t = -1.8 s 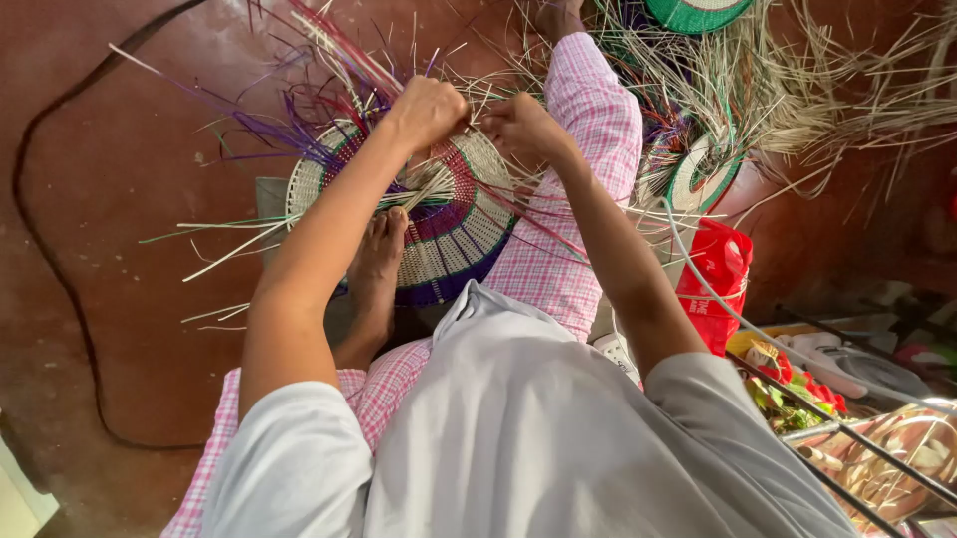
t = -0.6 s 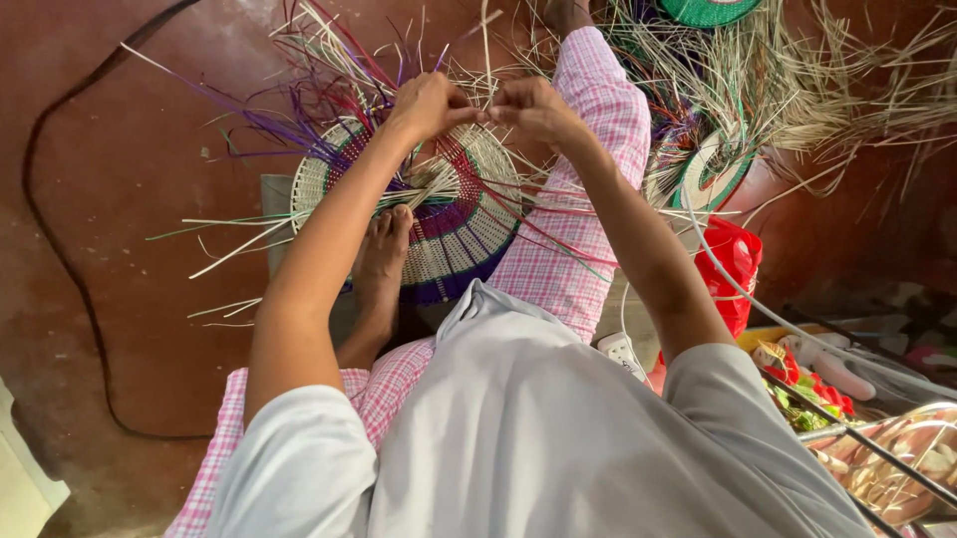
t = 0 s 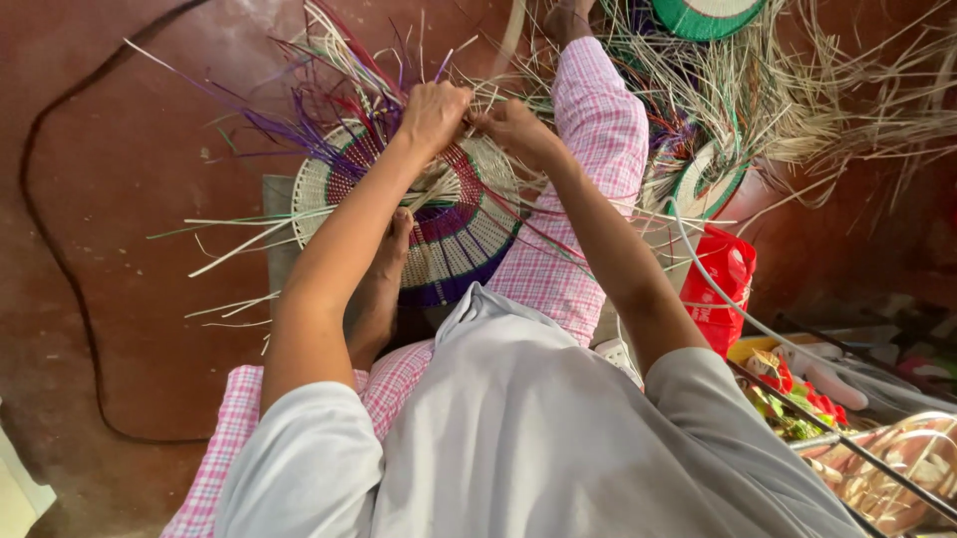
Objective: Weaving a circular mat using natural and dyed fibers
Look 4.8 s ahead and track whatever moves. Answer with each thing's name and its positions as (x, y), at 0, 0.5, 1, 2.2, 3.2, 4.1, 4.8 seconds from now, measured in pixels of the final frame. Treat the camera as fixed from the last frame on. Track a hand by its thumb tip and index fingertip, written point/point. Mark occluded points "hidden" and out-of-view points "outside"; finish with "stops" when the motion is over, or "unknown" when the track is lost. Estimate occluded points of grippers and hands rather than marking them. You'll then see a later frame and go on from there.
natural straw strand: (493, 78) (451, 50) (475, 48) (456, 153) (394, 205) (436, 164) hidden
left hand: (452, 90)/(454, 115) (473, 136)/(454, 133) (495, 127)/(459, 130) (417, 188)/(427, 189) (385, 241)/(388, 233) (428, 189)/(430, 189) (462, 119)/(464, 141)
right hand: (476, 119)/(490, 140) (479, 37)/(454, 54) (504, 31)/(492, 32) (498, 125)/(489, 136) (422, 220)/(403, 214) (444, 136)/(444, 137) (476, 109)/(478, 131)

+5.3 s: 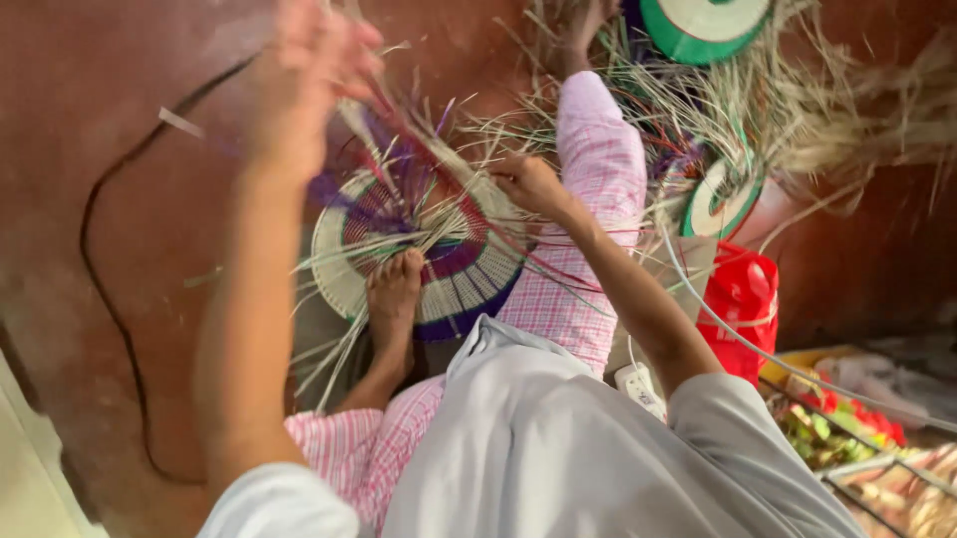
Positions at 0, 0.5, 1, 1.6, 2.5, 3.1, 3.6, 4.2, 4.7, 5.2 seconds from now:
round woven mat with purple and red rings: (420, 242) (425, 243) (424, 245) (418, 247) (417, 248) (398, 242) stops
left hand: (346, 18)/(357, 7) (427, 250)/(431, 261) (417, 255)/(412, 263) (412, 258)/(409, 262) (435, 156)/(417, 182) (420, 160)/(411, 173) (439, 210)/(438, 201) (445, 211)/(440, 205) (451, 202)/(439, 203) (448, 202)/(433, 206)
right hand: (497, 180)/(486, 173) (498, 164)/(494, 166) (499, 175)/(494, 171) (492, 175)/(488, 173) (477, 179)/(469, 180) (454, 228)/(444, 208) (430, 214)/(445, 202) (437, 229)/(451, 210) (442, 214)/(456, 207) (447, 208)/(453, 204)

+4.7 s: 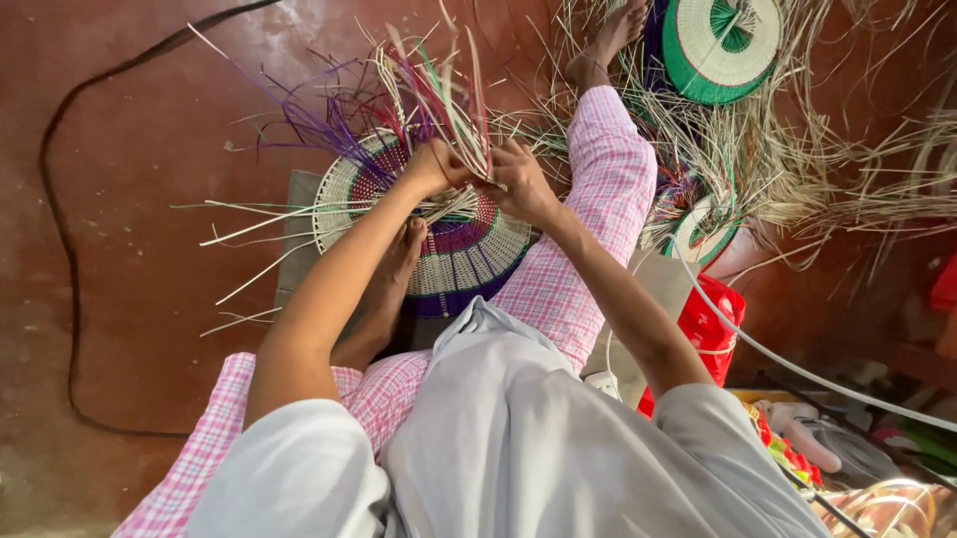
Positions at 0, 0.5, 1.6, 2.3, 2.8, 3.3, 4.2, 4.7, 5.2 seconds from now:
left hand: (478, 179)/(464, 179) (476, 178)/(458, 181) (478, 172)/(464, 175) (484, 169)/(477, 167) (484, 166)/(473, 164) (479, 166)/(469, 166) (493, 166)/(487, 159) (492, 169)/(486, 160) (492, 161)/(487, 160)
right hand: (470, 188)/(485, 184) (476, 183)/(483, 179) (483, 175)/(489, 166) (478, 165)/(491, 165) (488, 157)/(497, 159) (493, 165)/(499, 163) (483, 155)/(499, 150) (477, 140)/(485, 137) (489, 140)/(493, 140)

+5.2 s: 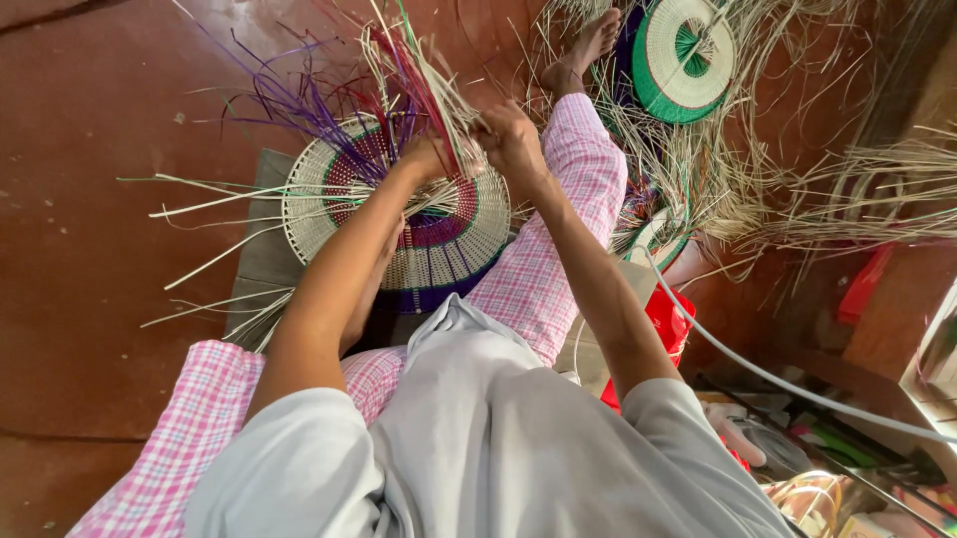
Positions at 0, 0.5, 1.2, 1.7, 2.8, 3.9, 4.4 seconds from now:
natural straw strand: hidden hidden hidden hidden hidden (688, 72) (469, 99)
left hand: (479, 157)/(472, 157) (477, 162)/(467, 161) (450, 148)/(448, 146) (456, 137)/(459, 149) (446, 21)/(439, 20) (481, 149)/(472, 155) (476, 146)/(469, 150)
right hand: (478, 136)/(482, 136) (478, 150)/(484, 150) (477, 121)/(477, 120) (503, 116)/(494, 124) (608, 248)/(668, 234) (639, 63)/(630, 77) (490, 133)/(487, 139)

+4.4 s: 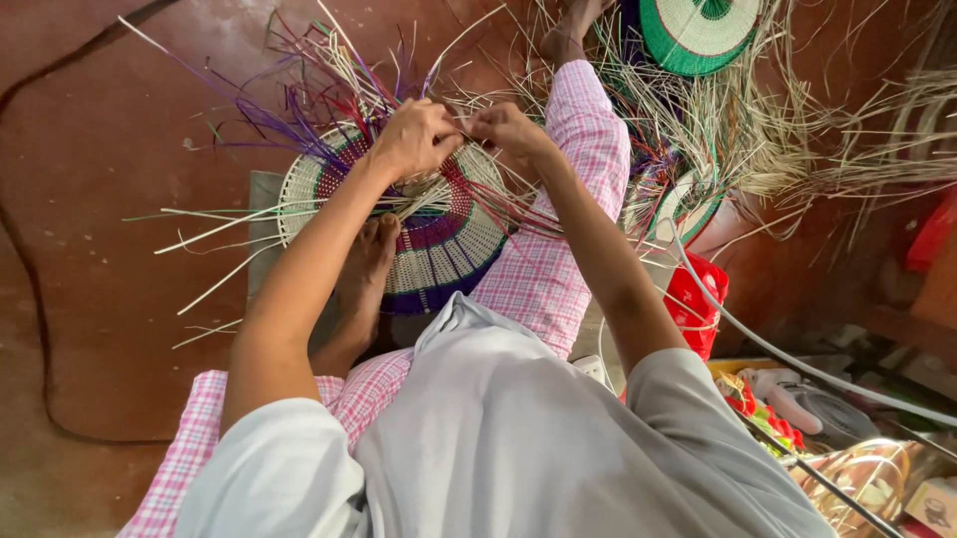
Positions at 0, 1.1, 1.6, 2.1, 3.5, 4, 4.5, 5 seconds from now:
natural straw strand: (446, 93) (502, 122) (414, 90) (484, 72) (430, 179) (398, 199) (406, 209) hidden
left hand: (460, 140)/(454, 145) (445, 124)/(447, 128) (457, 145)/(441, 138) (469, 142)/(451, 137) (427, 191)/(430, 195) (336, 232)/(333, 244) (325, 280)/(320, 282) (459, 147)/(455, 161)
right hand: (473, 125)/(470, 132) (470, 136)/(466, 147) (465, 85)/(467, 110) (484, 39)/(468, 41) (476, 149)/(475, 146) (487, 146)/(483, 141) (480, 150)/(478, 147) (479, 140)/(478, 148)

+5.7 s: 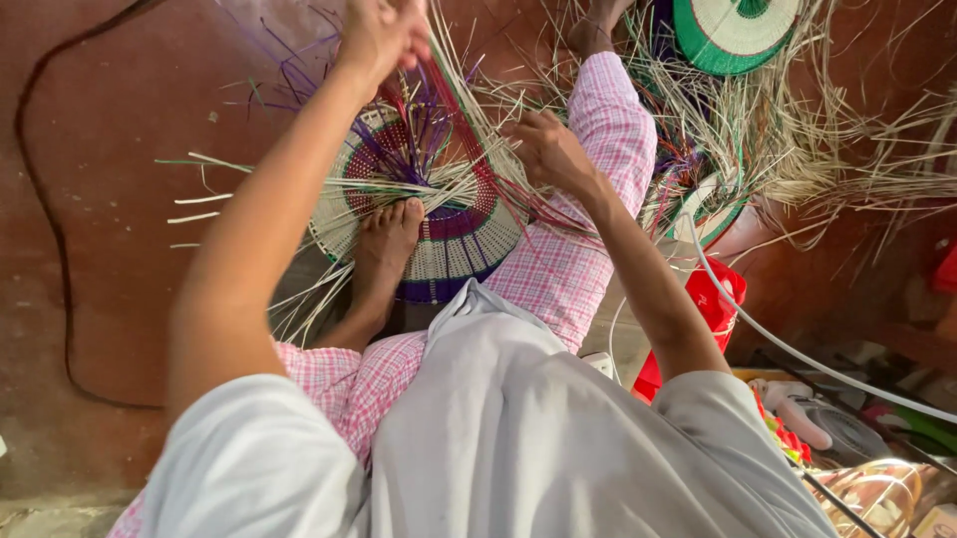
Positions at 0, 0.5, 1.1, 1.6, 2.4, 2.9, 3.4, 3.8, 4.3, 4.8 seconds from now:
left hand: (421, 26)/(413, 15) (464, 168)/(462, 175) (468, 171)/(470, 167) (466, 166)/(468, 159) (470, 163)/(470, 155) (474, 162)/(472, 155) (468, 164)/(471, 158) (466, 163)/(470, 161) (474, 160)/(473, 151) (481, 157)/(476, 154)
right hand: (515, 148)/(500, 132) (624, 10)/outside (477, 151)/(484, 144) (473, 165)/(487, 157) (461, 141)/(476, 136) (468, 143)/(479, 139) (463, 125)/(471, 120) (481, 163)/(487, 148) (469, 150)/(483, 144) (478, 151)/(489, 149)

